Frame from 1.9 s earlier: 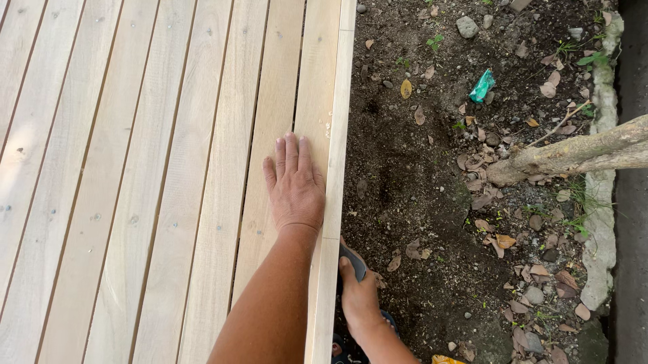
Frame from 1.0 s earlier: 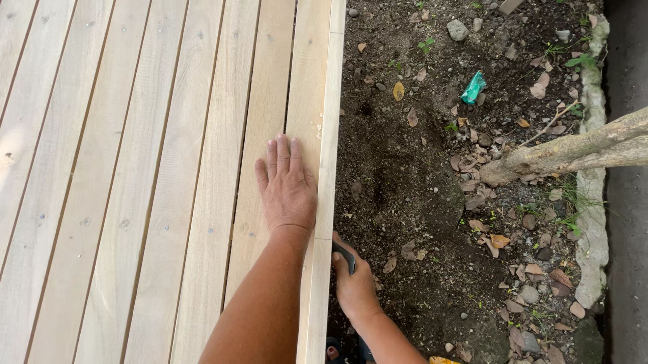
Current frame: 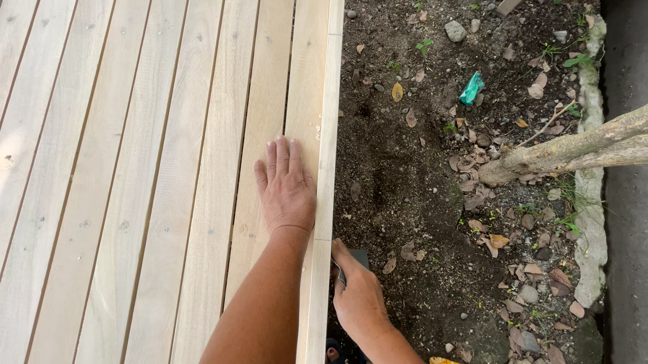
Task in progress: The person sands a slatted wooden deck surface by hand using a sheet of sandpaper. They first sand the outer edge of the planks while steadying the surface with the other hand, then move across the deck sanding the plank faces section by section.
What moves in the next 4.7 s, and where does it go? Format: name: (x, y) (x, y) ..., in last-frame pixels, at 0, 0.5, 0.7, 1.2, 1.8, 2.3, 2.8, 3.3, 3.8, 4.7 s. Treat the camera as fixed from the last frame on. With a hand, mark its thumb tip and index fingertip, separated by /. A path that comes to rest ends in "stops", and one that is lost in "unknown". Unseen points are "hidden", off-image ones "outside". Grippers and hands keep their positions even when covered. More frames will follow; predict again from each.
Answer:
gray sheet of sandpaper: (351, 262) (350, 269) (349, 251) (346, 265) (348, 263) (347, 262) (345, 261) (343, 261) (343, 249) (345, 238)
right hand: (337, 272)/(332, 238) (338, 276)/(330, 238) (341, 271)/(334, 238) (338, 273)/(330, 238) (339, 275)/(331, 237) (338, 272)/(332, 233) (337, 258)/(330, 243) (336, 261)/(328, 250) (335, 250)/(327, 233) (334, 219)/(310, 227)

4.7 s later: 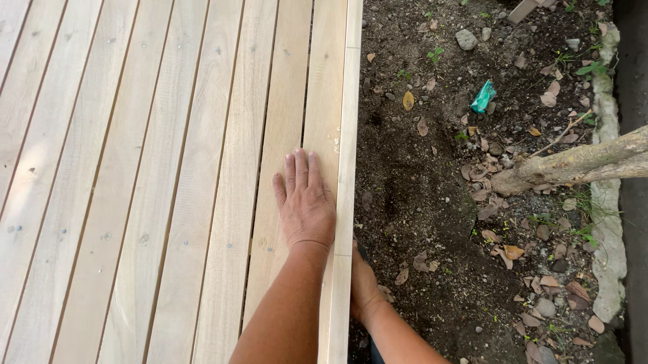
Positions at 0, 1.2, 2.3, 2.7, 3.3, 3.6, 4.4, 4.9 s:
gray sheet of sandpaper: (362, 252) (350, 184) (365, 244) (367, 219) (362, 292) (358, 332) outside outside
left hand: (324, 178)/(310, 151) (324, 182)/(308, 155) (323, 256)/(312, 222) (324, 255)/(312, 223) (323, 251)/(312, 221) (320, 262)/(308, 232) (317, 330)/(305, 294) (316, 329)/(303, 295)
right hand: (353, 233)/(327, 239) (347, 209)/(349, 180) (359, 245)/(330, 249) (356, 214)/(330, 221) (354, 292)/(332, 292) (351, 331)/(325, 337) outside outside

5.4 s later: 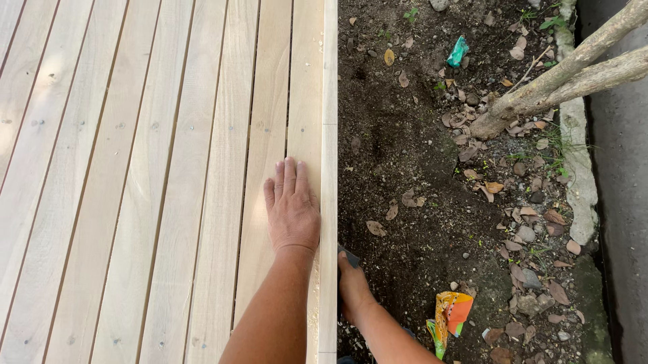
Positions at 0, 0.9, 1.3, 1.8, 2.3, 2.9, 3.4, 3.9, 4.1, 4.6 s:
gray sheet of sandpaper: (348, 258) (353, 283) (353, 352) (341, 330) (330, 333) (341, 305) (346, 330) (347, 363) outside (360, 351)
left hand: (310, 186)/(298, 160) (311, 187)/(298, 162) (309, 203)/(297, 176) (310, 242)/(299, 212) (313, 271)/(306, 239) (314, 286)/(306, 255) stops
right hand: (340, 247)/(323, 254) (344, 275)/(322, 274) (350, 318)/(343, 291) (335, 325)/(338, 285) (323, 351)/(332, 306) (327, 314)/(336, 273) (331, 341)/(339, 297) (332, 363)/(332, 315) outside/(337, 336) (348, 348)/(328, 342)

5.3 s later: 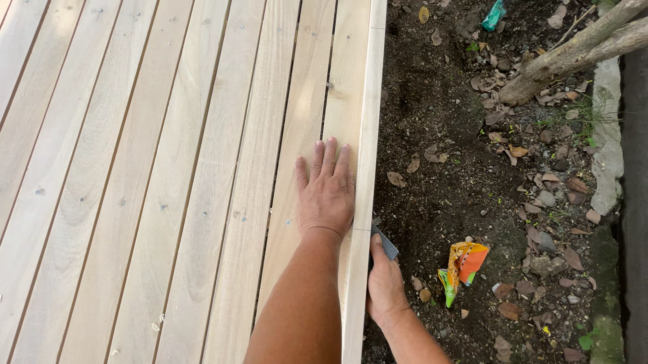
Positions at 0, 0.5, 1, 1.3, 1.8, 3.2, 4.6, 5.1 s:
gray sheet of sandpaper: (384, 243) (384, 262) (386, 265) (380, 252) (382, 265) (386, 289) (378, 295) (382, 297)
right hand: (377, 238)/(355, 240) (377, 256)/(361, 247) (379, 256)/(363, 248) (373, 250)/(355, 255) (375, 255)/(358, 258) (381, 269)/(368, 241) (373, 280)/(372, 247) (380, 288)/(361, 286)

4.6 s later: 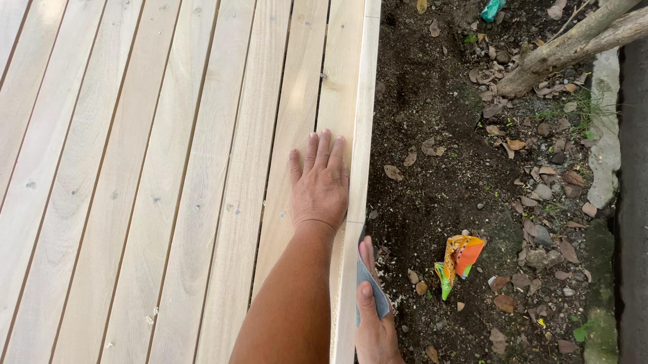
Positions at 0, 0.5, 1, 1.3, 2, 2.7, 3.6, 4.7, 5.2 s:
gray sheet of sandpaper: (372, 287) (377, 289) (378, 262) (377, 247) (373, 247) (373, 235) (362, 348) (350, 355) outside
left hand: (347, 163)/(339, 137) (346, 163)/(338, 136) (347, 164)/(339, 138) (346, 163)/(339, 137) (346, 163)/(339, 136) (347, 163)/(339, 136) (337, 200)/(327, 172) (334, 288)/(327, 254) (334, 288)/(327, 254)
right hand: (366, 272)/(366, 240) (374, 280)/(356, 279) (369, 252)/(352, 244) (368, 241)/(350, 242) (365, 242)/(350, 245) (364, 226)/(338, 236) (352, 345)/(359, 300) outside/(356, 325) outside

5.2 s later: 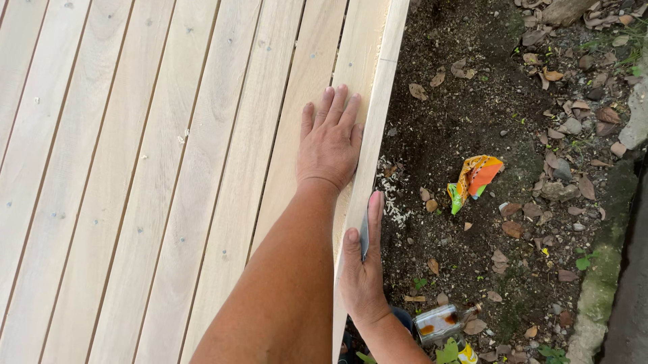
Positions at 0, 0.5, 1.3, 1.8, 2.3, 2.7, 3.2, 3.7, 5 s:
gray sheet of sandpaper: (364, 234) (376, 234) (350, 348) outside (348, 359) outside outside outside outside
left hand: (359, 125)/(354, 95) (349, 146)/(345, 112) (349, 153)/(343, 122) (345, 169)/(341, 137) (344, 172)/(340, 141) (344, 172)/(340, 140) (344, 173)/(340, 141) (343, 172)/(339, 143) (323, 261)/(319, 231)
right hand: (352, 237)/(374, 202) (374, 228)/(339, 228) (338, 334)/(355, 291) outside/(341, 327) (341, 348)/(350, 294) (343, 349)/(337, 313) (344, 336)/(315, 327) (341, 327)/(317, 316) outside

